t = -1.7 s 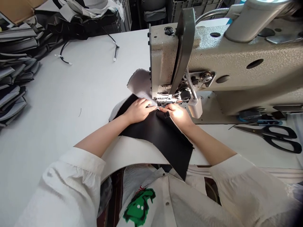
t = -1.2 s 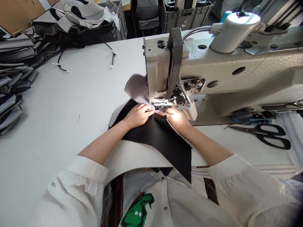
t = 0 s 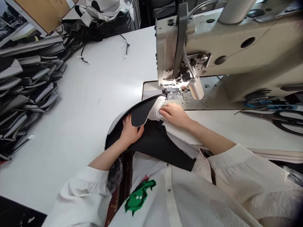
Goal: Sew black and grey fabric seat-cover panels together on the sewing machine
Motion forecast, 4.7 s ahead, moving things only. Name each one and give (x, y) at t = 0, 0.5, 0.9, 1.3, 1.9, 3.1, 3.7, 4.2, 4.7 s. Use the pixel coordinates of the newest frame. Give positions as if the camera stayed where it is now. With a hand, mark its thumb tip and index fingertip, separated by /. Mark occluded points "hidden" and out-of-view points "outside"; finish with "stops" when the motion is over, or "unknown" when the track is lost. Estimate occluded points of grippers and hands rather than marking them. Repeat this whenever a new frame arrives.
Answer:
black and grey fabric panel with rounded flap: (147, 137) (143, 140) (137, 145) (143, 139) (143, 140) (113, 127) (108, 108) (105, 113) (104, 109)
black-handled scissors: (277, 118) (277, 118) (272, 119) (227, 128) (177, 126) hidden hidden hidden hidden
long white fabric strip: (265, 154) (184, 139) (207, 145) (211, 155) (192, 144) hidden hidden hidden hidden
left hand: (141, 126)/(140, 114) (135, 128)/(134, 118) (159, 129)/(158, 119) (156, 115)/(155, 116) (156, 116)/(157, 115) (106, 118)/(100, 121) (18, 88)/(4, 84) outside unknown
right hand: (160, 112)/(161, 116) (167, 120)/(167, 118) (288, 129)/(272, 115) (233, 135)/(225, 121) (172, 123)/(166, 118) (123, 129)/(112, 129) (106, 109)/(103, 103) (106, 109)/(103, 103) (105, 111)/(103, 105)

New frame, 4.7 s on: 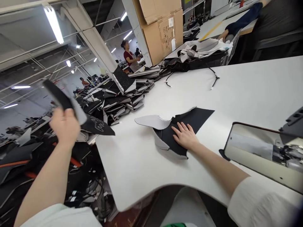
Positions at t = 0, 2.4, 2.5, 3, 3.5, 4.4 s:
black and grey fabric panel with rounded flap: (173, 132) hidden outside outside outside outside
long black quilted panel with orange stripe: (78, 113) (184, 151) (184, 151) (182, 168) (178, 158) (196, 160)
left hand: (70, 114)/(71, 117) (230, 171)/(233, 163) (229, 164)/(231, 158) (240, 199)/(234, 178) (259, 180)/(248, 163) (276, 182)/(273, 168)

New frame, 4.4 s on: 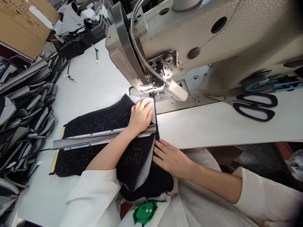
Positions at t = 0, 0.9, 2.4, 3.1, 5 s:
black and grey fabric panel with rounded flap: (156, 182) (159, 181) (160, 159) (155, 142) (153, 138)
long black quilted panel with orange stripe: (107, 137) (109, 136) (111, 124) (110, 116) (108, 115)
left hand: (151, 111)/(151, 103) (151, 107)/(153, 99) (146, 108)/(153, 105) (148, 106)/(152, 99) (152, 107)/(154, 100)
right hand: (157, 159)/(152, 155) (161, 154)/(155, 151) (165, 144)/(157, 141) (165, 122)/(157, 123) unknown

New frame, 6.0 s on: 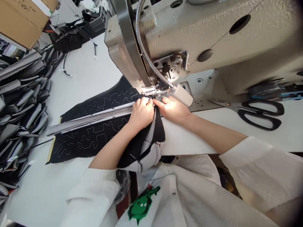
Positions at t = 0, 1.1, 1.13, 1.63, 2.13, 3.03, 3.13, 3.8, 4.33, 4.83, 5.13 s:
black and grey fabric panel with rounded flap: (154, 146) (147, 139) (147, 139) (150, 137) (148, 139) (153, 132) (151, 131) (154, 120) (155, 113) (157, 112) (159, 111)
long black quilted panel with orange stripe: (105, 115) (108, 113) (108, 113) (105, 112) (104, 111) (109, 110) (108, 109) (111, 105) (109, 105) (109, 99) (106, 101)
left hand: (153, 109)/(152, 101) (150, 116)/(154, 100) (149, 116)/(153, 100) (149, 115)/(154, 103) (149, 117)/(150, 102) (148, 124)/(153, 104) (144, 124)/(152, 107) (146, 120)/(153, 105) (149, 112)/(155, 101) (145, 115)/(153, 102) (149, 110)/(155, 102)

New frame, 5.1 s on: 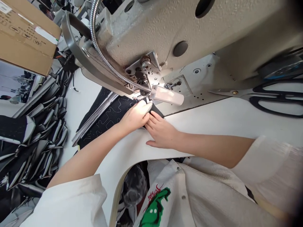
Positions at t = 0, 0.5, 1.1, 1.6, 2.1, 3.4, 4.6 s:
black and grey fabric panel with rounded flap: (156, 112) (155, 109) (152, 110) (152, 110) (120, 168) (93, 73) (114, 90)
long black quilted panel with orange stripe: (102, 112) (100, 112) (98, 112) (99, 110) (106, 116) (100, 141) (111, 144)
left hand: (146, 113)/(152, 103) (147, 110)/(151, 104) (129, 117)/(141, 107) (127, 116)/(137, 106) (137, 120)/(148, 110) (139, 109)/(146, 103) (101, 137)/(97, 130)
right hand: (145, 142)/(144, 121) (144, 141)/(143, 120) (145, 131)/(142, 125) (145, 132)/(143, 127) (142, 142)/(138, 127) (143, 134)/(140, 135) (145, 130)/(144, 132)

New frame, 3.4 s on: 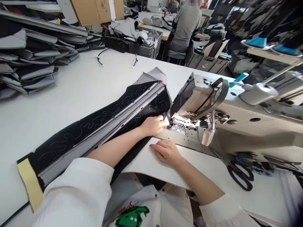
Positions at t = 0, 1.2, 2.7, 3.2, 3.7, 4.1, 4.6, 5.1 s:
black and grey fabric panel with rounded flap: (151, 77) (151, 98) (144, 113) (147, 103) (148, 131) (149, 128) (144, 123) (148, 116)
long black quilted panel with orange stripe: (107, 126) (109, 135) (76, 139) (69, 134) (98, 106) (115, 102) (106, 85) (106, 85)
left hand: (160, 126)/(165, 125) (101, 121)/(98, 111) (117, 125)/(118, 114) unknown
right hand: (156, 148)/(150, 147) (155, 145)/(152, 146) (150, 123)/(159, 110) (139, 139)/(129, 129) (151, 163)/(143, 151) (150, 162)/(142, 152) (140, 154)/(131, 146) (139, 158)/(128, 151)

